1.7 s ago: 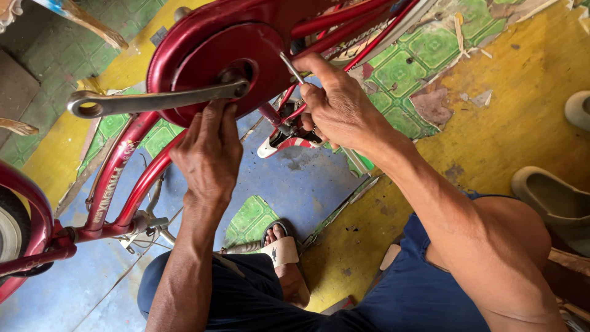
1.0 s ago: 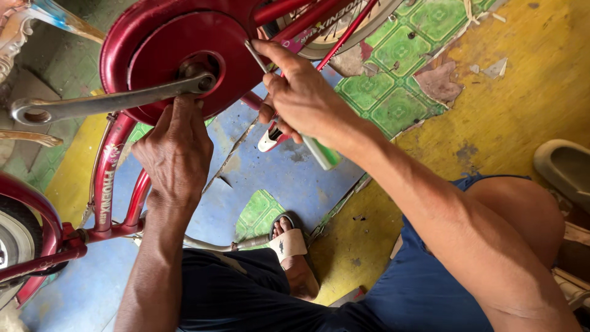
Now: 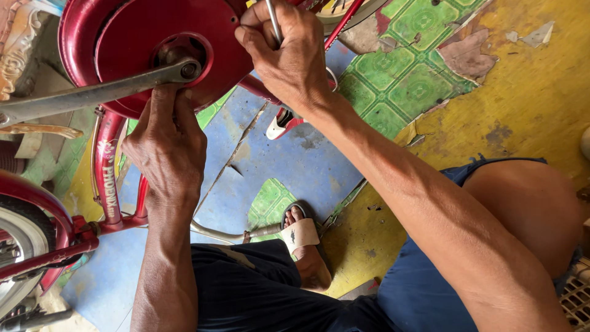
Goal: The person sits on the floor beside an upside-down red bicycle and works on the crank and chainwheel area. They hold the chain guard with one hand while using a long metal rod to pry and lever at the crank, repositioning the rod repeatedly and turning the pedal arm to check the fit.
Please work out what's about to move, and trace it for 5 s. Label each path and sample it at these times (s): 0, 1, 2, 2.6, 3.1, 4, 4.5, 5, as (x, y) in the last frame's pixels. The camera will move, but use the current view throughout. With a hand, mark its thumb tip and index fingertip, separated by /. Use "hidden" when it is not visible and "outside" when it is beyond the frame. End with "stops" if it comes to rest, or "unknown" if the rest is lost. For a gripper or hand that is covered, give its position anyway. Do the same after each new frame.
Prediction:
green-handled screwdriver: (278, 37) (294, 26) (277, 32) (276, 35) (279, 32) (283, 37) (285, 31) (392, 95)
left hand: (178, 89)/(179, 75) (175, 89)/(177, 74) (171, 92)/(173, 72) (168, 95)/(172, 71) (196, 103)/(170, 74) (180, 93)/(175, 77) (168, 93)/(175, 75) (165, 89)/(170, 77)
right hand: (241, 26)/(249, 26) (233, 22)/(253, 7) (237, 26)/(246, 14) (235, 27)/(244, 21) (237, 29)/(246, 18) (232, 34)/(244, 16) (234, 33)/(247, 16) (391, 65)/(384, 87)

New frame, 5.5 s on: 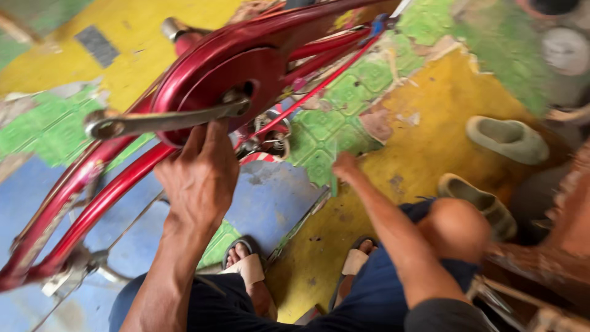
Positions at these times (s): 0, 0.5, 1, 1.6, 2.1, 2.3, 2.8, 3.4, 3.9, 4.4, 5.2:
thin white zip tie: hidden hidden hidden hidden hidden hidden outside outside outside (464, 151) (331, 84)
round red chain guard cover: (226, 90) (229, 85) hidden hidden hidden hidden hidden hidden (242, 89) (228, 85) (230, 89)
left hand: (219, 135)/(222, 107) (218, 134)/(223, 117) (333, 303)/(330, 299) outside outside outside outside outside (241, 143)/(246, 146) (220, 134)/(226, 114) (216, 126)/(228, 109)
right hand: (329, 159)/(334, 163) (320, 156)/(325, 160) outside/(497, 305) unknown

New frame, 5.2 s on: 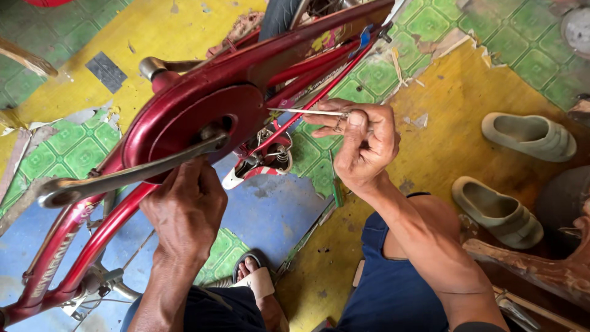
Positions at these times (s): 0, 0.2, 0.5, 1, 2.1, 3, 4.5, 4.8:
thin white zip tie: (309, 112) (304, 113) (294, 122) (291, 124) (288, 128) (278, 127) (281, 127) (283, 124)
round red chain guard cover: (207, 124) (207, 124) (206, 124) (206, 122) (199, 129) (190, 145) (200, 139) (196, 141)
left hand: (196, 162)/(206, 145) (197, 160)/(206, 144) (198, 161)/(206, 145) (199, 159)/(207, 143) (198, 158)/(198, 141) (215, 156)/(216, 145) (224, 144)/(226, 134) (222, 149)/(211, 143)
right hand: (353, 117)/(350, 109) (347, 122)/(345, 113) (326, 136)/(325, 121) (304, 137)/(300, 126) (303, 150)/(300, 149) (294, 139)/(291, 136) (300, 148)/(300, 140) (299, 141)/(300, 135)

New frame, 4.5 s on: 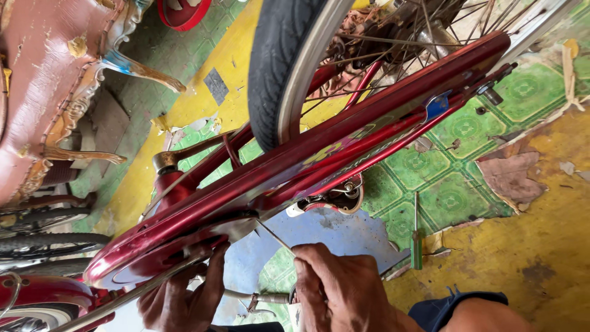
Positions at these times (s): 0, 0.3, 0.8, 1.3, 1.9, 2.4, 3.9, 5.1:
thin white zip tie: (278, 240) (278, 241) (261, 243) (264, 230) (261, 227) (263, 222) (258, 234) (259, 227)
round red chain guard cover: (184, 251) (193, 240) (204, 226) (201, 227) (198, 227) (197, 226) (209, 240) (190, 234)
left hand: (220, 246)/(213, 245) (220, 247)/(202, 248) (212, 251)/(195, 245) (196, 264)/(186, 256) (193, 266)/(181, 256) (192, 267)/(185, 261) (212, 239)/(191, 211) (254, 249)/(268, 245)
right hand: (298, 271)/(297, 263) (294, 266)/(295, 259) (275, 274)/(271, 261) (273, 246)/(274, 238) (277, 243)/(262, 211) (277, 237)/(264, 212) (268, 240)/(246, 220) (268, 234)/(252, 214)

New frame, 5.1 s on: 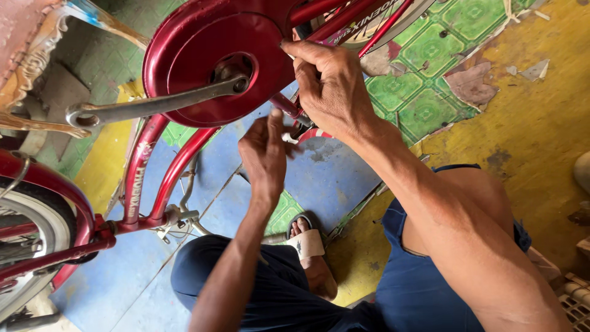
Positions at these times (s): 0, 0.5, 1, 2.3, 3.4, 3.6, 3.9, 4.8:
thin white zip tie: (291, 56) (293, 57) (293, 56) (295, 56) (303, 57) (299, 58) (301, 56) (301, 52)
round red chain guard cover: (226, 66) (227, 68) (226, 66) (224, 66) (224, 67) (225, 67) (225, 68) (199, 81)
left hand: (276, 112)/(284, 119) (264, 101)/(264, 91) (262, 99)/(258, 90) (252, 109)/(249, 96) (277, 78)/(249, 76) (277, 78)/(250, 77) (277, 79)/(244, 78) (223, 119)/(209, 124)
right hand: (300, 61)/(285, 43) (300, 61)/(287, 45) (300, 60)/(284, 41) (301, 61)/(285, 43) (320, 67)/(319, 60) (317, 72)/(317, 60) (313, 70)/(311, 53) (313, 70)/(307, 61)

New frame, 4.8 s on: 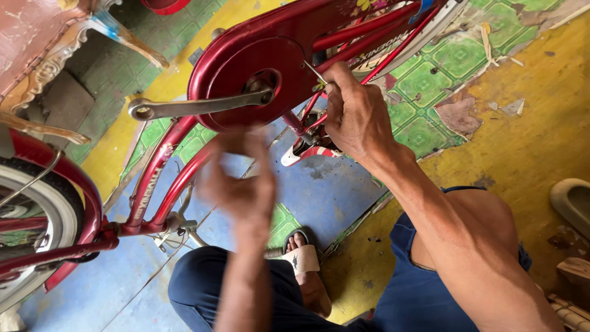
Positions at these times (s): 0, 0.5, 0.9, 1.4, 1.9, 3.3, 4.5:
green-handled screwdriver: hidden (382, 183) (382, 183) (382, 183) (382, 183) (394, 158) (372, 149)
thin white zip tie: (317, 74) (317, 73) (318, 72) (322, 72) (321, 81) (373, 192) (373, 192)
round red chain guard cover: (255, 83) (255, 83) (255, 83) (255, 83) (267, 81) stops
left hand: (255, 122)/(242, 126) (211, 84)/(205, 52) (215, 82)/(205, 54) (243, 102)/(239, 64) (296, 138)/(299, 94) (296, 143)/(300, 94) (302, 107)/(296, 97)
right hand: (331, 88)/(327, 80) (332, 90)/(327, 82) (333, 93)/(328, 85) (337, 92)/(331, 83) (329, 96)/(325, 89) (388, 157)/(389, 158) (361, 145)/(368, 145)

